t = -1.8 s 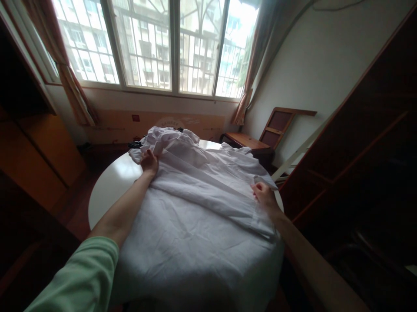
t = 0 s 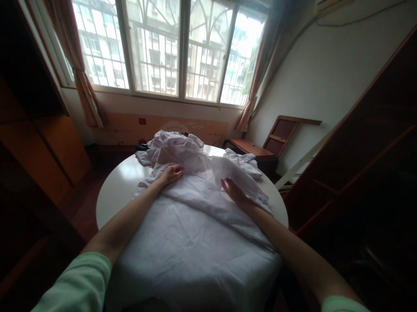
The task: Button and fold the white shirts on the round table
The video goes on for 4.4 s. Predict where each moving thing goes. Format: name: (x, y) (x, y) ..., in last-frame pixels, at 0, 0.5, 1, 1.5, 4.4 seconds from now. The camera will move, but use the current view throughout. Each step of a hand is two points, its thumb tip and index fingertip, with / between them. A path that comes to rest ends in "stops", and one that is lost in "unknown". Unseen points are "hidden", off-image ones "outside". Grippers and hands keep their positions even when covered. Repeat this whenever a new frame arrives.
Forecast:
left hand: (183, 173)/(185, 172) (204, 175)/(203, 184) (192, 174)/(193, 177) (173, 177)/(177, 177) (146, 202)/(145, 199)

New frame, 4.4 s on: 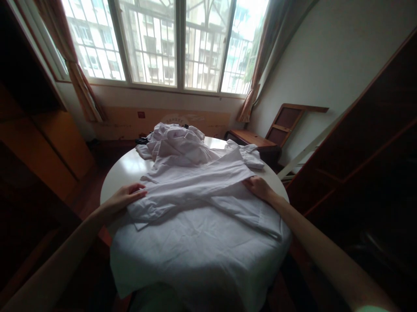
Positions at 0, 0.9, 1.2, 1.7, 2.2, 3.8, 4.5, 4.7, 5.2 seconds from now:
left hand: (148, 194)/(148, 192) (142, 199)/(144, 198) (138, 198)/(141, 199) (141, 201)/(143, 189) (140, 205)/(142, 203) (142, 231)/(143, 235) (145, 205)/(149, 197) (149, 203)/(150, 199) (143, 207)/(146, 206)
right hand: (243, 180)/(245, 183) (256, 176)/(253, 175) (258, 180)/(254, 180) (258, 181)/(254, 180) (258, 181)/(255, 180) (258, 180)/(255, 180) (257, 175)/(257, 178) (251, 156)/(247, 153) (238, 152)/(236, 154)

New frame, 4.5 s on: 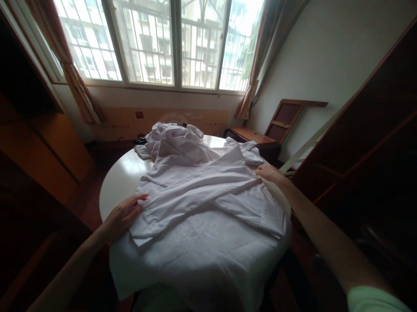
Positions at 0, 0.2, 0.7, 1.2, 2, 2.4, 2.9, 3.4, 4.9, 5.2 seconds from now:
white long-sleeved shirt: (201, 210) (201, 211) (199, 209) (197, 210) (198, 210) (199, 212) (199, 212) (201, 214) (183, 211) (179, 209)
left hand: (144, 206)/(148, 197) (147, 204)/(149, 199) (142, 208)/(146, 207) (140, 210)/(144, 208) (172, 171)/(174, 164) (159, 166)/(152, 166) (163, 165)/(161, 160) (196, 181)/(196, 171) unknown
right hand: (256, 172)/(257, 175) (250, 153)/(246, 151) (237, 150)/(235, 152) (227, 155)/(234, 149) (224, 160)/(226, 155) (217, 163)/(219, 162) (188, 179)/(190, 181) unknown

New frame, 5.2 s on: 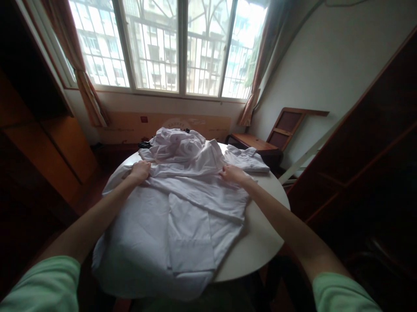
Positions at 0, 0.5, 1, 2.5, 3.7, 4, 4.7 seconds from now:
white long-sleeved shirt: (179, 212) (183, 217) (195, 219) (204, 219) (200, 216) stops
left hand: (147, 170)/(148, 170) (150, 169)/(152, 172) (164, 168)/(167, 171) (156, 165)/(158, 163) unknown
right hand: (220, 175)/(224, 174) (226, 189)/(224, 190) (235, 189)/(234, 187) (269, 178)/(260, 174) (256, 188)/(246, 186) (258, 181)/(253, 178) (259, 182)/(258, 184)

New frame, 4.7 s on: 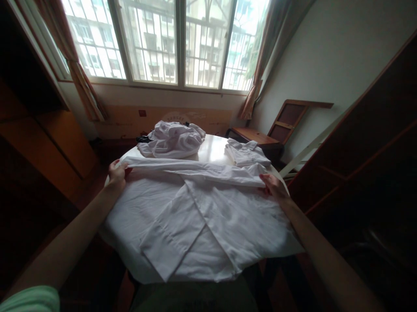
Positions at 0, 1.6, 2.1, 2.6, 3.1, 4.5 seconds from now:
left hand: (128, 164)/(122, 158) (130, 170)/(130, 166) (135, 163)/(135, 164) (132, 160)/(130, 159) (139, 156)/(139, 154) (144, 168)/(133, 159)
right hand: (260, 176)/(259, 178) (261, 180)/(260, 175) (257, 167)/(258, 166) (260, 167)/(262, 167) (262, 166)/(265, 164) (253, 177)/(268, 173)

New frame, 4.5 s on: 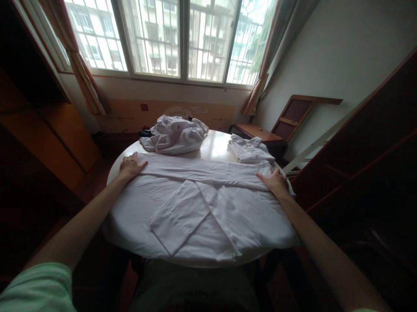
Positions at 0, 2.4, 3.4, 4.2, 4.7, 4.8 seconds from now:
white long-sleeved shirt: (201, 201) (203, 165) (206, 159) stops
right hand: (257, 174)/(272, 170) (265, 183)/(261, 184) (272, 158)/(273, 161) (267, 161)/(267, 162) (264, 165)/(265, 167) (266, 165)/(266, 166)

